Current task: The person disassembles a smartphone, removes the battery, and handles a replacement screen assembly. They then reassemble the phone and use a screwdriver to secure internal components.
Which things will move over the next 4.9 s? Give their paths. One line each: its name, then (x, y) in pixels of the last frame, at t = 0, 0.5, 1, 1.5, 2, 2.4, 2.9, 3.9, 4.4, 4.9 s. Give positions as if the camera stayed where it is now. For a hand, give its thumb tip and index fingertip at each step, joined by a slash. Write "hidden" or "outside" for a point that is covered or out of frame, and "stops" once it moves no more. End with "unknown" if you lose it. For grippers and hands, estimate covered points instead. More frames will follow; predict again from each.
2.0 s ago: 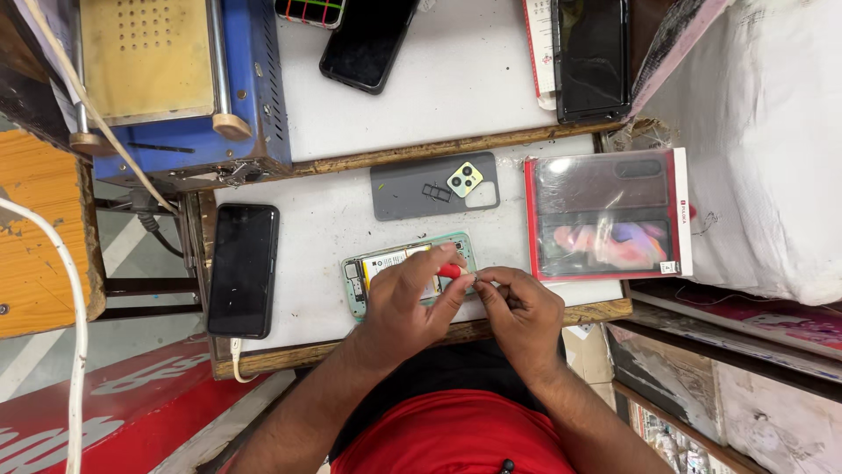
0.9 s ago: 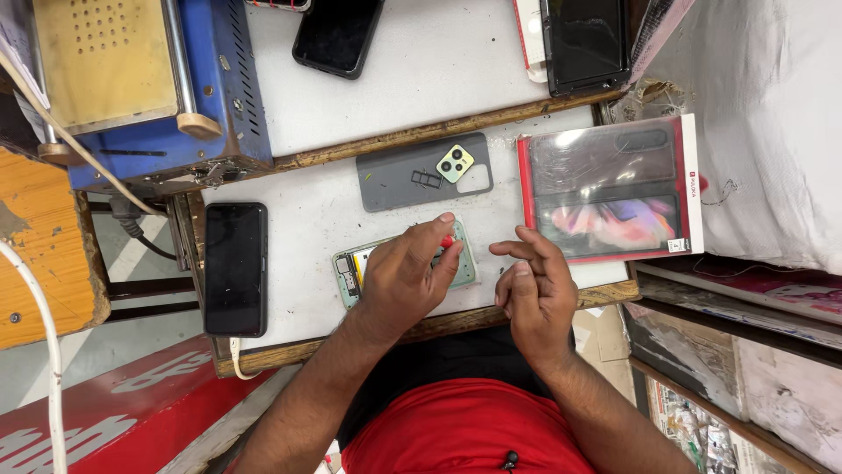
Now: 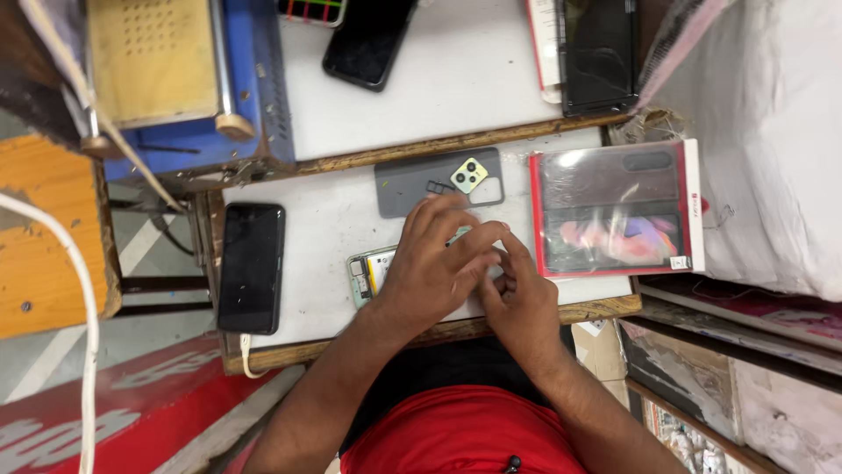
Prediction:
red precision screwdriver: hidden hidden hidden hidden hidden (401, 172) (404, 204) (455, 282) (445, 276) (452, 273)
left hand: (480, 256)/(501, 229) (486, 258)/(508, 234) (490, 258)/(514, 235) (488, 257)/(514, 229) (476, 258)/(506, 234) (416, 185)/(391, 143) (419, 214)/(385, 172) (481, 287)/(446, 265) (472, 282)/(442, 254) (477, 280)/(449, 253)
right hand: (482, 277)/(503, 231) (487, 273)/(505, 228) (487, 272)/(507, 228) (491, 270)/(506, 224) (492, 271)/(507, 226) (496, 270)/(506, 232) (492, 274)/(498, 244) (481, 283)/(481, 270) (526, 285)/(517, 256) (537, 278)/(524, 266)

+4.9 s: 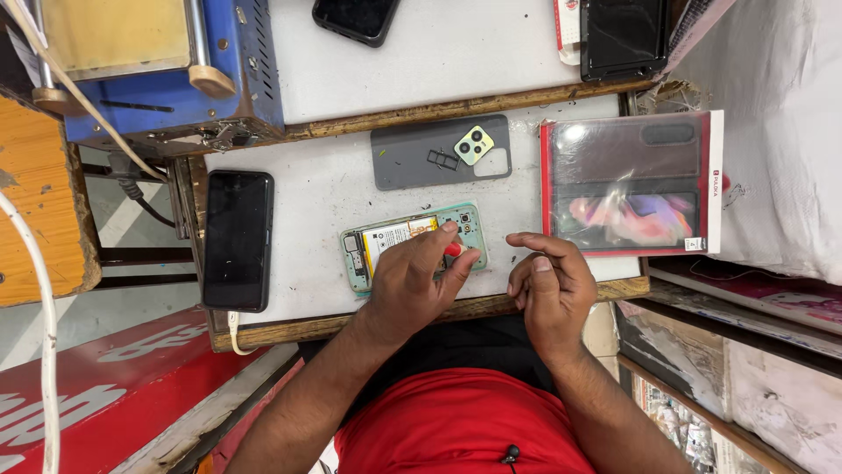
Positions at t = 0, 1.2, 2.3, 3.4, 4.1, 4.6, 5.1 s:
red precision screwdriver: (453, 249) (448, 247) hidden hidden hidden hidden (455, 214)
left hand: (478, 257)/(450, 228) (477, 254)/(447, 227) (487, 265)/(530, 240) (492, 258)/(531, 234) (493, 261)/(533, 247) (491, 266)/(535, 253) (459, 216)/(459, 189)

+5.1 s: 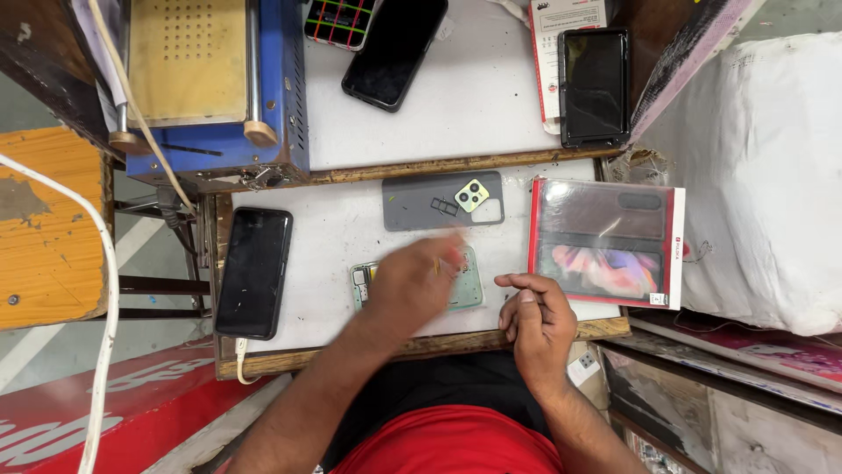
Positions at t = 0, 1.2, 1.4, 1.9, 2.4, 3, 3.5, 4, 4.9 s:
red precision screwdriver: (455, 257) (431, 264) (432, 267) (455, 295) (389, 282) (317, 269) (331, 269) (336, 259) (344, 258)
left hand: (459, 259)/(460, 234) (454, 276)/(420, 231) (455, 278)/(421, 234) (477, 302)/(452, 276) (472, 303)/(447, 279) (342, 263)/(298, 247) (352, 264)/(324, 247) (347, 271)/(331, 244) (348, 264)/(348, 236)
right hand: (528, 293)/(515, 282) (478, 300)/(486, 284) (480, 300)/(486, 291) (484, 299)/(486, 290) (480, 300)/(487, 277) (483, 296)/(477, 284) (480, 298)/(474, 287) (479, 298)/(471, 285) (482, 291)/(477, 278)

